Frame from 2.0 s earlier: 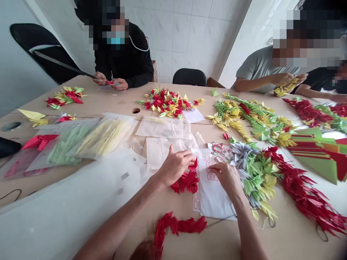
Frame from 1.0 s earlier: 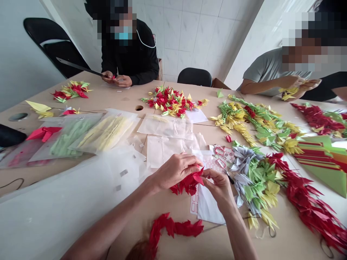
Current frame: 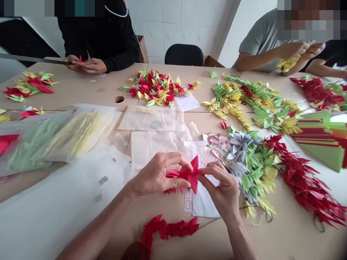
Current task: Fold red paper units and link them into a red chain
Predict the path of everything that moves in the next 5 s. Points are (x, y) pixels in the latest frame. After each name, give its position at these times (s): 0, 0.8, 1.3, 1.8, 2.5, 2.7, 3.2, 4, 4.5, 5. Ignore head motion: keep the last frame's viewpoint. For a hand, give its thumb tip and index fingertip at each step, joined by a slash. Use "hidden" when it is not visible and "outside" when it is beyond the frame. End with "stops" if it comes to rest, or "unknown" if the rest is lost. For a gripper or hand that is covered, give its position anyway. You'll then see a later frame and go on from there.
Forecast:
red folded paper unit: (192, 175) (184, 167) (182, 166) (182, 167) (182, 166) (182, 166) (184, 166) (191, 179) stops
left hand: (192, 184)/(193, 174) (182, 166)/(181, 168) (183, 162)/(181, 162) (183, 163)/(181, 162) (183, 163)/(182, 163) (183, 164)/(182, 163) (184, 162)/(182, 162) (191, 184)/(191, 175) (191, 187)/(191, 177) (193, 187)/(189, 178)
right hand: (198, 175)/(196, 176) (209, 166)/(205, 167) (206, 167)/(206, 159) (192, 182)/(186, 177) (193, 182)/(188, 177) (193, 181)/(188, 177) (191, 180)/(189, 175) (194, 180)/(193, 174) (195, 182)/(196, 178) (197, 181)/(198, 177)

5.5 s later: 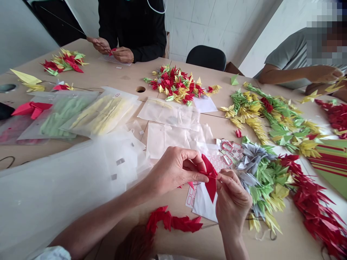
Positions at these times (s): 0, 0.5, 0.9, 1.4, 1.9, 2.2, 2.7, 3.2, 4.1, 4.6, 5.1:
left hand: (214, 183)/(204, 177) (215, 183)/(205, 178) (213, 183)/(205, 178) (214, 182)/(207, 178) (214, 183)/(210, 178) (214, 181)/(211, 179) (217, 182)/(210, 180) (214, 182)/(212, 180) (214, 184)/(214, 183) (211, 183)/(211, 182) (211, 183)/(210, 181)
right hand: (213, 181)/(217, 177) (212, 181)/(215, 179) (212, 180)/(214, 182) stops

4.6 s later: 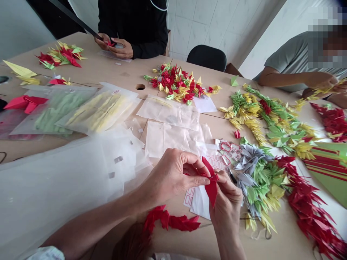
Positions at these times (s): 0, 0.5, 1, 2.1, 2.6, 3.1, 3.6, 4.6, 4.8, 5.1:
red folded paper unit: (211, 181) (210, 180) (199, 160) (195, 157) (196, 155) (193, 155) (194, 151) (237, 176) (237, 157) (224, 155)
left hand: (212, 183)/(211, 182) (211, 182)/(210, 181) (201, 160)/(199, 162) (196, 160)/(196, 149) (200, 161)/(197, 142) (196, 162)/(195, 145) (192, 159)/(193, 143) (188, 175)/(193, 162) (186, 180)/(194, 170) (205, 198)/(207, 166)
right hand: (210, 182)/(212, 179) (209, 182)/(211, 181) (219, 169)/(219, 169) (196, 159)/(199, 161) (197, 152)/(202, 157) (193, 152)/(198, 156) (211, 176)/(213, 177) (249, 173)/(249, 175) (265, 159)/(262, 160) (248, 151)/(246, 155)

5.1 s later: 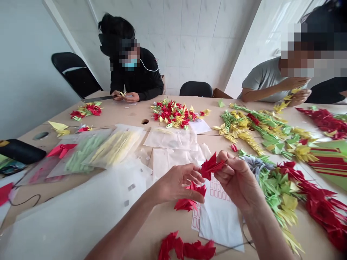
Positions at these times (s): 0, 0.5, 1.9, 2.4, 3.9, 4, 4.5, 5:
red folded paper unit: (211, 166) (220, 174) (211, 175) (215, 188) (198, 190) (199, 191) (195, 187) (201, 186)
left hand: (206, 206)/(206, 179) (205, 181)/(205, 179) (212, 195)/(209, 181) (211, 193)/(210, 191) (189, 189)/(186, 194) (190, 190)/(187, 195) (198, 190)/(195, 191) (195, 188)/(200, 173)
right hand: (226, 160)/(227, 164) (233, 168)/(235, 173) (219, 165)/(223, 169) (224, 178)/(227, 183) (222, 188)/(219, 191) (220, 187)/(215, 186) (200, 186)/(201, 191) (208, 185)/(209, 188)

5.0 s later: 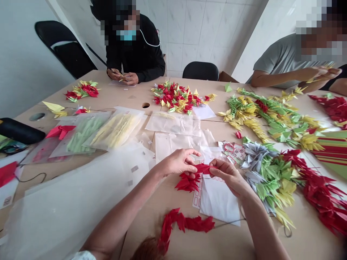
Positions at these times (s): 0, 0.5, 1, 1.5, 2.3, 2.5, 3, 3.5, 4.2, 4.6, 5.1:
red folded paper unit: (203, 169) (209, 172) (215, 169) (220, 171) (210, 174) (208, 174) (208, 173) (213, 171) (214, 173) (213, 176) (215, 178)
short strand of red paper units: (188, 181) (189, 183) (193, 180) (192, 177) (191, 181) (191, 181) (197, 182) (194, 180) (192, 181) (193, 181) (194, 184)
left hand: (197, 171)/(203, 158) (210, 177)/(215, 158) (200, 185)/(200, 169) (198, 176)/(196, 175) (203, 176)/(201, 175) (206, 177)/(200, 178) (193, 186)/(198, 176) (197, 179)/(200, 176) (202, 171)/(196, 178) (210, 169)/(197, 175) (203, 177)/(203, 176)
right hand: (211, 168)/(211, 171) (210, 169)/(210, 173) (219, 165)/(220, 171) (224, 168)/(223, 171) (206, 171)/(206, 173) (205, 170)/(206, 174) (210, 169)/(211, 174) (216, 166)/(218, 172) (219, 167)/(219, 172) (217, 173)/(219, 179) (217, 174)/(219, 178)

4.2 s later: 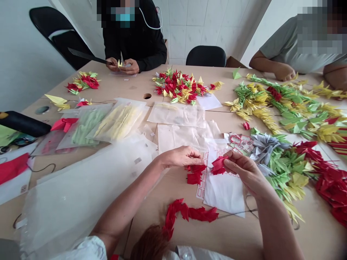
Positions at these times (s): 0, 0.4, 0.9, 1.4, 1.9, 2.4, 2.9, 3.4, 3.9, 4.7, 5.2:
red folded paper unit: (219, 165) (218, 168) (220, 171) (211, 179) (218, 174) (212, 175) (220, 174) (223, 171) (222, 177) (225, 175) (223, 174)
short strand of red paper units: (195, 173) (196, 174) (197, 176) (198, 176) (199, 176) (197, 171) (198, 172) (205, 168) (202, 170) (204, 166) (206, 166)
left hand: (206, 163)/(200, 171) (214, 162)/(200, 167) (207, 169)/(207, 169) (198, 179)/(202, 171) (205, 170)/(208, 175) (204, 175)/(206, 165) (193, 165)/(195, 169) (202, 162)/(204, 165) (206, 168)/(205, 169) (201, 164)/(203, 166) (202, 167)/(207, 165)
right hand: (225, 160)/(225, 164) (222, 166)/(224, 171) (222, 167)/(223, 170) (213, 185)/(211, 177) (212, 173)/(211, 176) (211, 172)/(211, 179) (215, 172)/(215, 175) (210, 174)/(209, 160) (210, 164)/(208, 170) (217, 164)/(213, 166) (211, 162)/(211, 162)

